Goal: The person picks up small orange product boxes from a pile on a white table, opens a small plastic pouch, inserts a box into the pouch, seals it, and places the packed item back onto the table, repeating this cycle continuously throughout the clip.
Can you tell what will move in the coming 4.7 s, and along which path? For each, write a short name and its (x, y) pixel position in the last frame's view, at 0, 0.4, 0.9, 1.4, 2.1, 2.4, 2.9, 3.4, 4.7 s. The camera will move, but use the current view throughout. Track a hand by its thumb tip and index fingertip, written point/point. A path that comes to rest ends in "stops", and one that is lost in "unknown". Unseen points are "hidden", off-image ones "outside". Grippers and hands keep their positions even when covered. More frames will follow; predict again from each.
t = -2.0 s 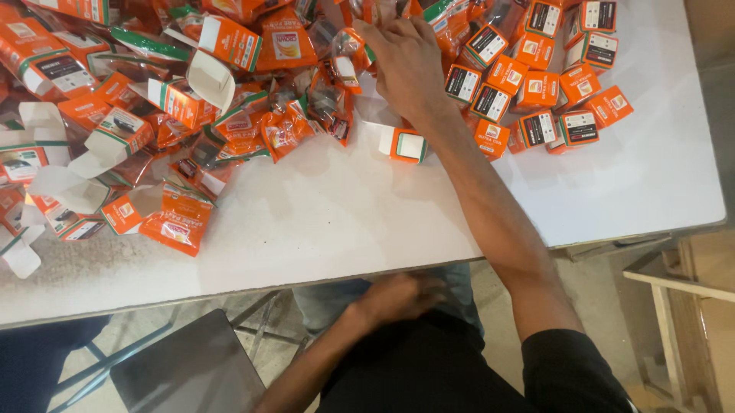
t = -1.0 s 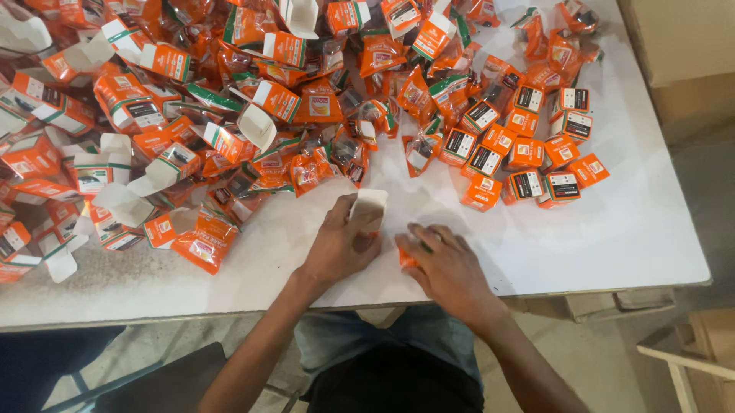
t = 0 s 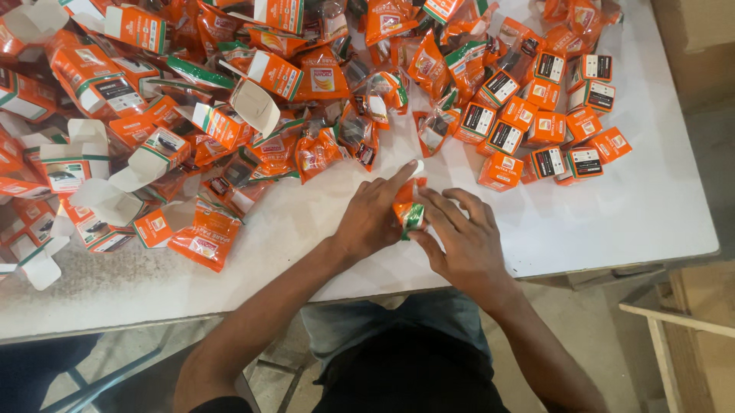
small orange carton: (405, 206) (407, 221) (410, 225) (411, 221) (412, 205) (406, 207) (406, 195) (404, 210) (475, 147)
orange plastic pouch: (410, 211) (418, 219) (431, 208) (420, 208) (408, 213) (408, 208) (408, 198) hidden hidden
small orange carton: (225, 125) (225, 125) (225, 125) (225, 125) (225, 125) (225, 125) (225, 125) (225, 125) (255, 119)
left hand: (412, 230)/(413, 163) (423, 240)/(423, 175) (422, 250)/(427, 180) (423, 244)/(426, 175) (416, 234)/(421, 179) (412, 240)/(409, 180) (404, 220)/(402, 189) (398, 225)/(398, 204) (279, 120)/(246, 85)
right hand: (415, 233)/(422, 198) (427, 227)/(436, 216) (449, 204)/(434, 196) (421, 215)/(432, 200) (414, 223)/(415, 203) (415, 223)/(408, 216) (411, 227)/(418, 194) (412, 227)/(427, 222) (365, 170)/(371, 137)

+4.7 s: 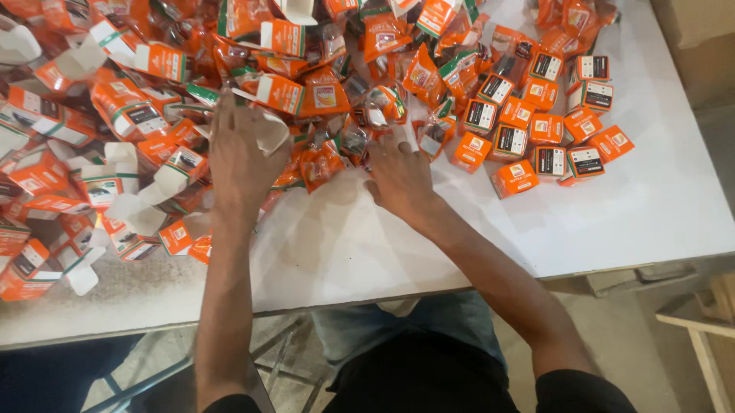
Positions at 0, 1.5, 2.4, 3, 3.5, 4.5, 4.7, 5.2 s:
small orange carton: (262, 135) (417, 226) (422, 223) (423, 216) (425, 223) (451, 171) stops
orange plastic pouch: (355, 145) (468, 238) (422, 223) hidden hidden hidden hidden hidden
orange plastic pouch: (322, 164) (322, 164) (322, 164) (322, 164) (322, 164) (325, 165) (362, 215) (419, 249)
left hand: (284, 135)/(253, 106) (433, 251)/(421, 193) (417, 251)/(420, 192) (413, 240)/(420, 217) (412, 240)/(417, 224) (353, 206)/(349, 176) (359, 210)/(356, 183) (301, 105)/(263, 94)
right hand: (367, 179)/(372, 148) (473, 253)/(479, 224) (406, 252)/(423, 222) (426, 241)/(427, 218) (433, 244)/(434, 228) (446, 206)/(447, 181) (387, 236)/(382, 194) (418, 248)/(412, 241)

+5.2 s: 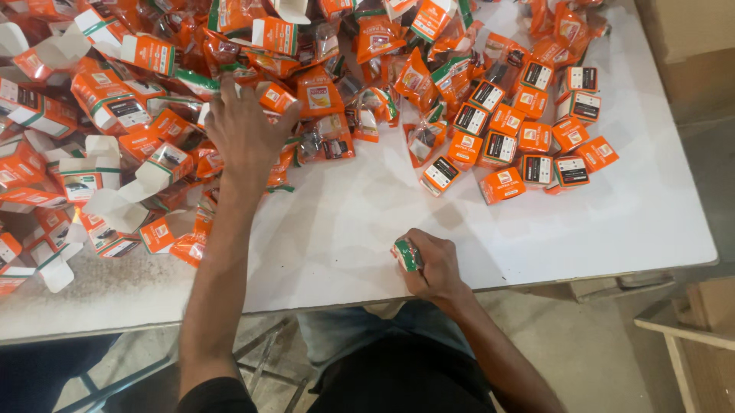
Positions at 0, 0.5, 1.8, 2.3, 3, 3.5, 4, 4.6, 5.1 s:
small orange carton: (273, 100) (361, 200) hidden (386, 217) (387, 218) (386, 221) (386, 229) (379, 219) (394, 229)
orange plastic pouch: (405, 254) (430, 224) (385, 239) (384, 229) (382, 222) (384, 224) hidden hidden hidden
left hand: (291, 104)/(253, 91) (378, 209)/(369, 203) (385, 246)/(384, 180) (397, 252)/(386, 174) (396, 249)/(386, 177) (391, 239)/(371, 210) (380, 242)/(372, 239) (377, 242)/(378, 231) (378, 251)/(378, 232)
right hand: (405, 251)/(400, 244) (427, 225)/(431, 207) (392, 245)/(391, 232) (400, 237)/(393, 214) (381, 238)/(389, 218) (381, 250)/(396, 214) (395, 243)/(400, 240) (390, 236)/(385, 225) (407, 248)/(406, 239)

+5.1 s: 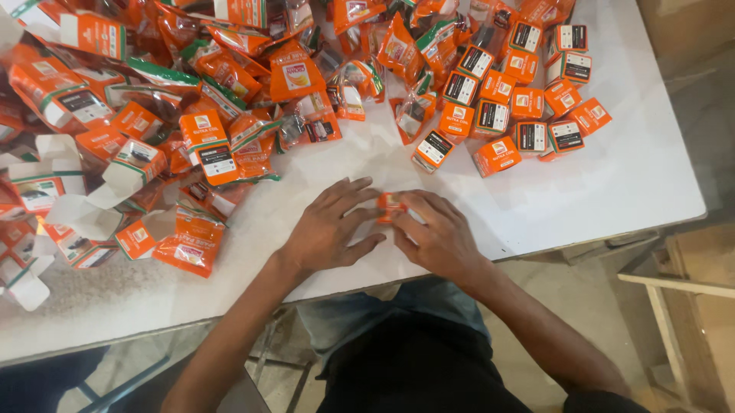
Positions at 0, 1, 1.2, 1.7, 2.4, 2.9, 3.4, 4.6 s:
small orange carton: (390, 208) (469, 156) stops
small orange carton: hidden outside outside (391, 124) (392, 207) (401, 202) (398, 207) (401, 199)
orange plastic pouch: (413, 115) (398, 208) (394, 228) (427, 196) (412, 208) (415, 209) (411, 201) (400, 204)
left hand: (375, 232)/(374, 212) (370, 52)/(363, 11) outside (384, 146)/(389, 91) (387, 233)/(399, 186) (392, 233)/(398, 199) (395, 232)/(404, 193) (403, 222)/(393, 174)
right hand: (405, 227)/(404, 217) (405, 214)/(396, 202) (401, 237)/(396, 221) (427, 209)/(444, 175) (424, 233)/(401, 209) (416, 230)/(407, 200) (399, 200)/(413, 184) (402, 195)/(411, 195)

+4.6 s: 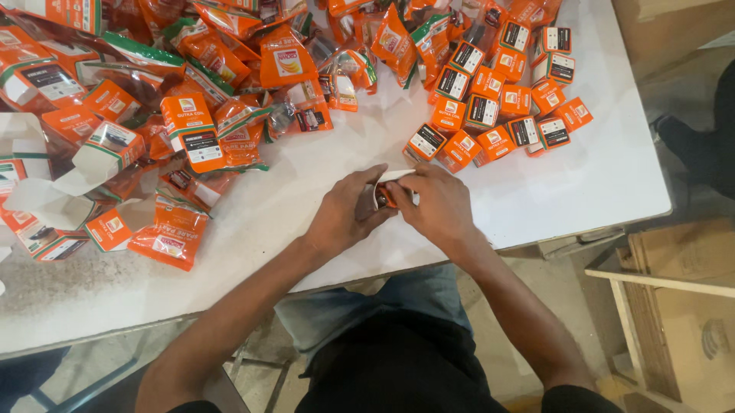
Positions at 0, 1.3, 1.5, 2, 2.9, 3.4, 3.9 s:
small orange carton: (389, 192) (388, 179) (387, 176) (384, 186) (384, 185) (385, 111) (398, 108)
orange plastic pouch: (302, 109) (302, 109) (302, 109) (302, 109) (302, 109) (302, 109) (320, 173)
left hand: (392, 215)/(382, 166) (380, 206)/(378, 172) (381, 202)/(383, 172) (380, 201)/(373, 187) (369, 211)/(378, 200) (276, 80)/(269, 27) outside
right hand: (391, 187)/(400, 187) (389, 210)/(394, 181) (388, 207)/(388, 182) (391, 201)/(407, 198) (392, 213)/(391, 200) (368, 152)/(364, 123) (344, 190)/(319, 153)

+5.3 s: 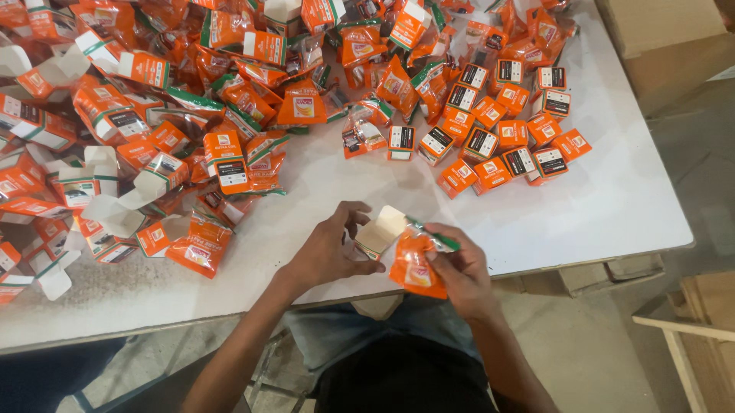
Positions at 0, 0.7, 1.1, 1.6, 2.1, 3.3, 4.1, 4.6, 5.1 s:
small orange carton: (374, 236) (384, 217) (386, 225) (385, 208) (384, 216) (382, 222) (401, 162) (431, 130) (431, 130)
orange plastic pouch: (421, 260) (380, 231) (377, 223) (375, 213) hidden hidden hidden hidden hidden
orange plastic pouch: (365, 128) (365, 128) (365, 128) (365, 128) (365, 128) (365, 128) (374, 120) (376, 147) (375, 182)
left hand: (379, 270)/(366, 216) (385, 247)/(377, 218) (389, 249)/(378, 219) (386, 243)/(375, 204) (380, 245)/(379, 214) (377, 242)/(379, 224) (363, 161)/(379, 129) (377, 150)/(371, 138) outside
right hand: (430, 255)/(427, 229) (384, 266)/(385, 216) (380, 232)/(387, 225) (374, 237)/(387, 208) (387, 250)/(387, 218) (391, 239)/(388, 224) (387, 194)/(387, 161) (373, 177)/(390, 123) (371, 203)/(360, 173)

